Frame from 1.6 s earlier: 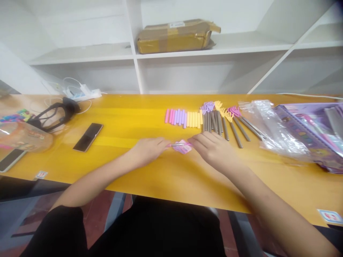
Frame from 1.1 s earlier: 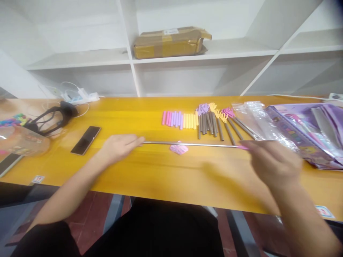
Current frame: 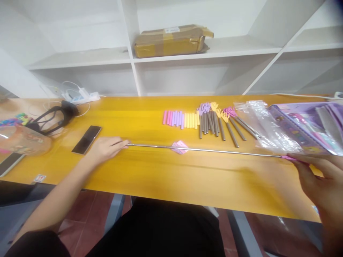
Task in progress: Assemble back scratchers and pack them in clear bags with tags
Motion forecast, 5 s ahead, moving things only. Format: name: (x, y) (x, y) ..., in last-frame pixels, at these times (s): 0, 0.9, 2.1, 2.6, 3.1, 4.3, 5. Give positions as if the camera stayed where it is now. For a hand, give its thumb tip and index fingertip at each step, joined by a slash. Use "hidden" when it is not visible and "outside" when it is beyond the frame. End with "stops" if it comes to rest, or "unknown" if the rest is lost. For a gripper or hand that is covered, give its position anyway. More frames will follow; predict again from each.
pink telescopic back scratcher: (206, 151) (172, 152) (206, 147) (208, 154) (207, 151) (176, 151) (176, 150)
left hand: (124, 146)/(128, 143) (161, 153)/(166, 150) (118, 139)/(121, 136) (122, 147)/(125, 145) (123, 146)/(129, 143) (165, 153)/(174, 147) (165, 150)/(171, 147)
right hand: (287, 156)/(293, 157) (184, 152)/(182, 153) unknown

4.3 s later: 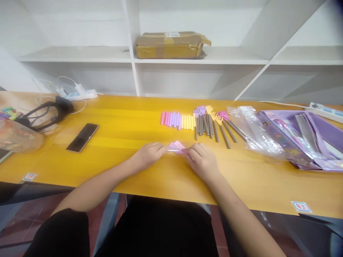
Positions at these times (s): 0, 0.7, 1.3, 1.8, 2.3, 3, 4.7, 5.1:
pink telescopic back scratcher: (174, 151) (174, 150) (194, 142) (210, 153) (206, 149) (176, 139) (166, 130) (170, 130)
left hand: (163, 153)/(171, 147) (163, 150)/(169, 147) (130, 131)/(133, 131) (117, 141)/(122, 138) (120, 140)/(128, 136) (165, 145)/(166, 143) (168, 141)/(167, 141) (171, 146)/(171, 145)
right hand: (185, 151)/(184, 153) (186, 152)/(186, 154) (260, 153)/(264, 159) unknown

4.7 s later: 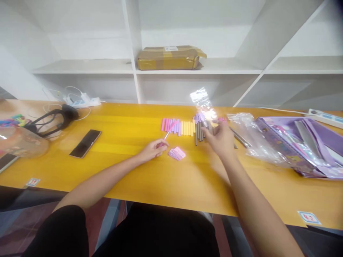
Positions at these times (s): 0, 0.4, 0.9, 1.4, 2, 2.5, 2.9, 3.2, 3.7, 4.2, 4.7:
pink telescopic back scratcher: (167, 136) (170, 136) (182, 143) (189, 149) (185, 151) (182, 151) (183, 150) (185, 148) (183, 150) (182, 149) (179, 149)
clear plastic bag: hidden (166, 144) (171, 150) (150, 128) (138, 126) (141, 130) (140, 129) (144, 129) (143, 128) (141, 129) (139, 132)
left hand: (168, 147)/(168, 146) (171, 152)/(171, 150) (170, 153)/(169, 156) (152, 132)/(150, 136) (166, 145)/(162, 145) (159, 137)/(159, 139) (162, 139)/(162, 142) (161, 139)/(162, 142) (164, 142)/(167, 144) (165, 143)/(167, 144) (168, 147)/(170, 147)

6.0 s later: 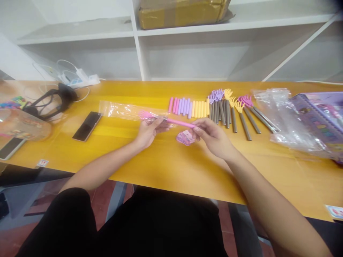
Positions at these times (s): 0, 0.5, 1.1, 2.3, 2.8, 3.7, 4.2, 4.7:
pink telescopic back scratcher: (166, 120) (160, 124) (159, 126) (166, 124) stops
clear plastic bag: (139, 114) (148, 119) (151, 119) (162, 118) stops
left hand: (164, 118)/(165, 120) (173, 128)/(173, 131) (178, 137)/(179, 140) (179, 138)/(180, 136) (183, 150)/(182, 141) (182, 148)/(186, 139) (183, 147)/(189, 135) (182, 147)/(185, 142)
right hand: (193, 128)/(193, 127) (186, 140)/(190, 137) (184, 144)/(189, 138) (183, 145)/(182, 145) (180, 144)/(181, 141) (181, 141)/(185, 132) (179, 143)/(179, 150) (179, 143)/(180, 152)

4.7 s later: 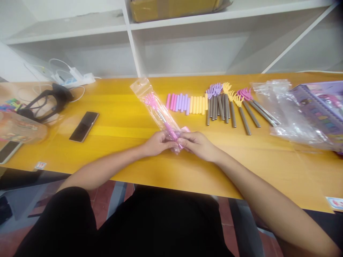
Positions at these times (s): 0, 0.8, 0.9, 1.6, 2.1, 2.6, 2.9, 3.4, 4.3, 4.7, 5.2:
pink telescopic back scratcher: (164, 121) (164, 122) (164, 122) (165, 122) (169, 122) (168, 141) (168, 147) (172, 160) (176, 176) (176, 178) (176, 181)
clear plastic bag: (158, 114) (157, 113) (157, 113) (160, 114) (164, 113) (165, 132) (168, 142) (173, 155) (176, 170) (176, 172) (176, 173)
pink paper tag: (184, 131) (184, 131) (184, 131) (184, 131) (184, 131) (184, 131) (183, 135) (185, 134) (187, 130) (179, 141) (183, 131)
left hand: (180, 145)/(183, 139) (181, 145)/(185, 140) (180, 145)/(186, 139) (179, 147)/(188, 130) (178, 145)/(185, 135) (158, 114)/(160, 112) (160, 115)/(158, 115) (169, 123)/(164, 122) (175, 131)/(170, 144) (173, 129)/(168, 145) (170, 130)/(174, 136)
right hand: (177, 141)/(178, 150) (180, 136)/(170, 142) (182, 133)/(170, 140) (179, 140)/(183, 146) (181, 139)/(188, 148) (177, 164)/(178, 169) (184, 136)/(190, 142) (185, 134)/(189, 130) (189, 129)/(194, 130) (184, 146)/(186, 147) (185, 134)/(190, 131)

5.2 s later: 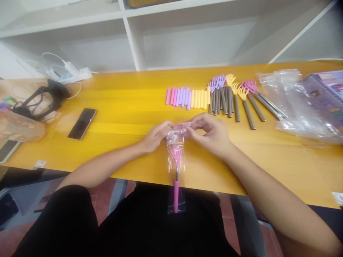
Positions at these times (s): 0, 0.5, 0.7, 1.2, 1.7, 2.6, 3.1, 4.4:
pink paper tag: (184, 127) (192, 117) (192, 116) (184, 125) (183, 127) (180, 132) (176, 132) (176, 139)
left hand: (170, 126)/(174, 132) (173, 130)/(181, 128) (171, 127)/(180, 126) (171, 126)/(178, 125) (174, 129)/(178, 124) (173, 126)/(175, 125) stops
right hand: (186, 129)/(191, 127) (189, 120)/(195, 121) (191, 121)/(196, 116) (189, 127)/(186, 123) (189, 129)/(185, 122) (187, 133)/(179, 128) (183, 134)/(177, 130) (185, 135)/(177, 135)

